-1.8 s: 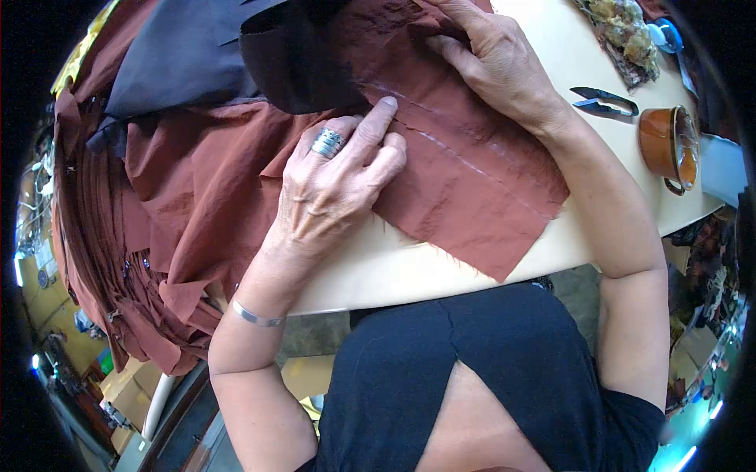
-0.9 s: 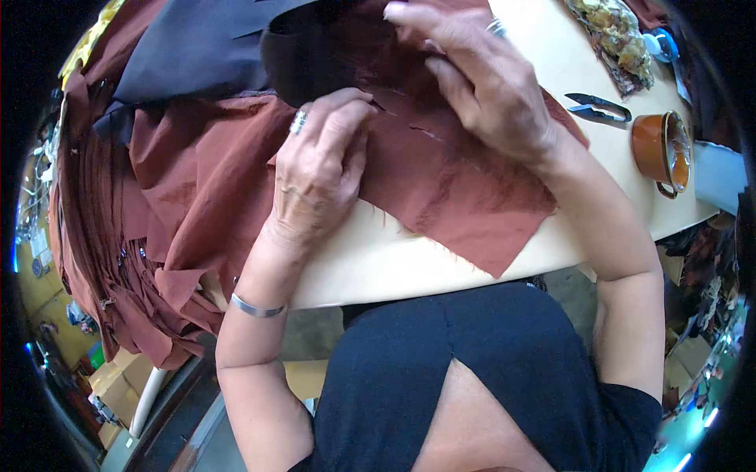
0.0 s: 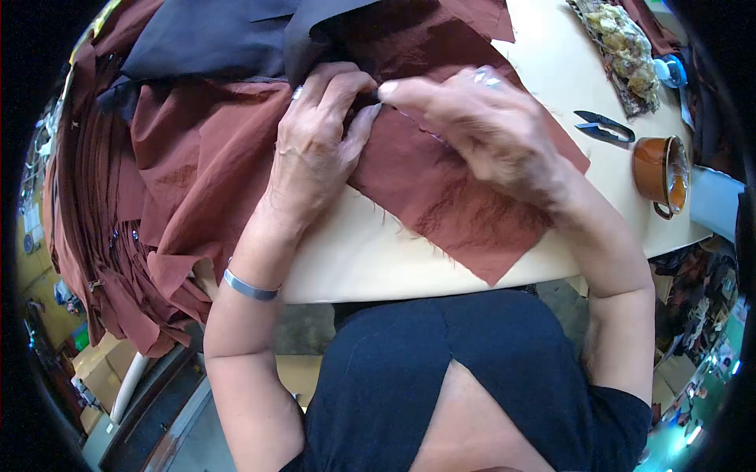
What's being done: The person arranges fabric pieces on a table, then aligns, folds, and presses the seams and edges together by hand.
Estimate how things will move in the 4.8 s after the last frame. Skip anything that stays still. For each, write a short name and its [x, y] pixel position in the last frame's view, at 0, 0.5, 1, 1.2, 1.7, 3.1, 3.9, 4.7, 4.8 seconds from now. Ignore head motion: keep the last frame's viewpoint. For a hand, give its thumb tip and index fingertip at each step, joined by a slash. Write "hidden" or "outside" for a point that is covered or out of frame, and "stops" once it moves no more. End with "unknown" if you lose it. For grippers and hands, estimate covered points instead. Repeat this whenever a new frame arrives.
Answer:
rust-brown fabric piece: [431, 165] [432, 153] [427, 160] [421, 167] [389, 162] [399, 160] [410, 156] [417, 161] [419, 161]
dark blue-grey fabric piece: [248, 38] [248, 38] [248, 38] [248, 38] [248, 38] [248, 38] [246, 48] [262, 48] [263, 45]
left hand: [369, 106]/[367, 79] [365, 106]/[365, 86] [355, 106]/[357, 86] [355, 105]/[357, 84] [340, 101]/[342, 74] [344, 101]/[350, 83] [328, 90]/[319, 68] [338, 101]/[307, 80] [333, 105]/[314, 93]
right hand: [434, 110]/[395, 86] [463, 91]/[414, 49] [459, 57]/[412, 51] [433, 98]/[391, 82] [403, 185]/[366, 142] [429, 109]/[392, 94] [434, 117]/[393, 102] stops

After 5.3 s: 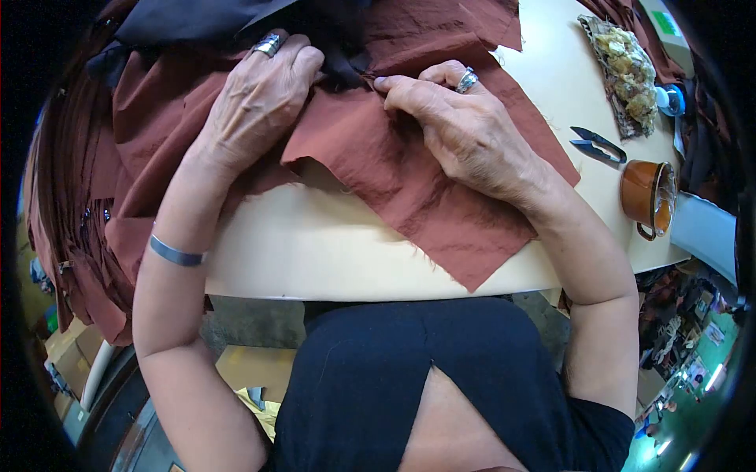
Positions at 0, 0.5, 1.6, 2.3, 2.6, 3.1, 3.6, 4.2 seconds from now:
rust-brown fabric piece: [408, 159] [407, 171] [422, 187] [453, 165] [450, 89] outside outside outside
dark blue-grey fabric piece: [248, 17] [244, 12] outside outside outside outside outside outside
left hand: [307, 74]/[309, 64] [305, 62]/[310, 54] [272, 109]/[295, 85] [343, 128]/[379, 97] [318, 67]/[342, 56] outside [393, 9]/outside [428, 38]/outside
right hand: [429, 120]/[388, 100] [413, 135]/[381, 119] [404, 125]/[377, 108] [528, 212]/[522, 175] [598, 139]/[598, 68] outside outside outside

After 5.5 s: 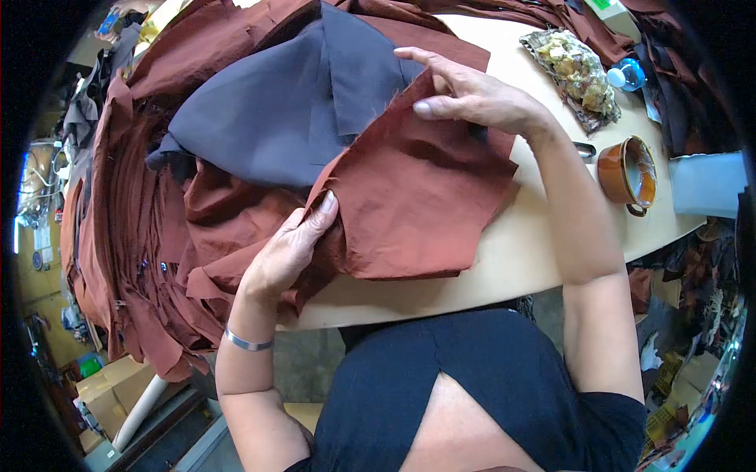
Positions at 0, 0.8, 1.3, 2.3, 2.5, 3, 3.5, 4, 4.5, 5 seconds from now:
rust-brown fabric piece: [408, 189] [431, 188] [426, 194] [424, 198] [422, 177] [482, 238] [454, 229] [444, 225] [445, 224] [468, 235]
dark blue-grey fabric piece: [283, 106] [312, 118] [321, 111] [321, 111] [321, 111] [361, 143] [332, 119] [310, 127] [302, 128] [326, 160]
left hand: [328, 192]/[355, 197] [379, 226]/[360, 233] [381, 221]/[356, 223] [375, 209]/[376, 224] [387, 219]/[379, 214] [422, 278]/[441, 252] [409, 173]/[414, 148] [320, 188]/[315, 172] [386, 149]/[397, 137] [437, 226]/[443, 213]
right hand: [417, 109]/[396, 56] [484, 112]/[466, 70] [448, 237]/[438, 160] [494, 129]/[483, 79] [492, 100]/[477, 55] [588, 226]/[562, 208] [494, 228]/[486, 182] [494, 230]/[482, 181] [495, 231]/[489, 182] [481, 173]/[465, 124]

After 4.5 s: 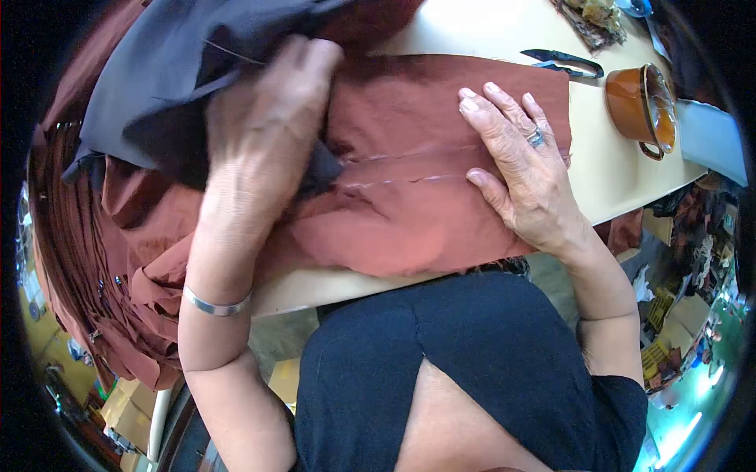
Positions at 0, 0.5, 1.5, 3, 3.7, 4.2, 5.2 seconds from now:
rust-brown fabric piece: [402, 171] [437, 184] [446, 196] [432, 192] [428, 186] [431, 186] [435, 188]
dark blue-grey fabric piece: [183, 88] [215, 119] stops
left hand: [302, 79]/[316, 60] [389, 174]/[395, 155] [393, 182]/[393, 166] [368, 200]/[384, 166] [387, 234]/[398, 178] [388, 232]/[398, 178] [400, 239]/[414, 178]
right hand: [476, 172]/[462, 105] [448, 93]/[415, 24] [413, 99]/[378, 43] [420, 93]/[394, 64] [413, 106]/[382, 56] [413, 94]/[408, 80] [416, 96]/[374, 58]

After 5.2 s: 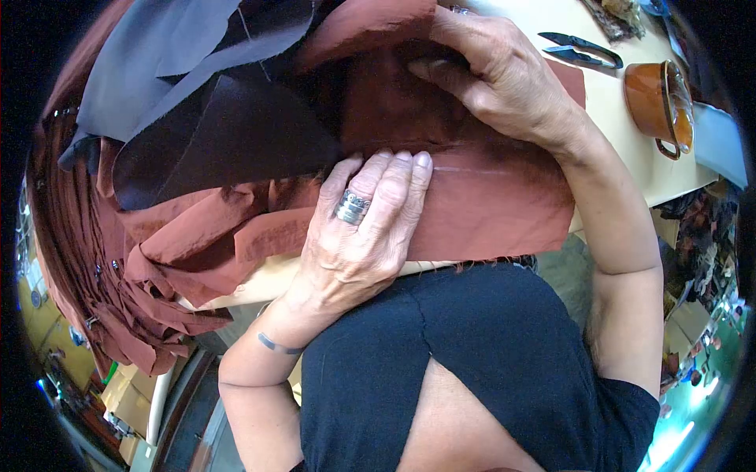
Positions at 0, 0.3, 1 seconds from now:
left hand: [403, 225]/[421, 160] [406, 219]/[421, 157] [393, 200]/[395, 152]
right hand: [425, 71]/[380, 28] [423, 70]/[386, 31] [422, 67]/[397, 33]

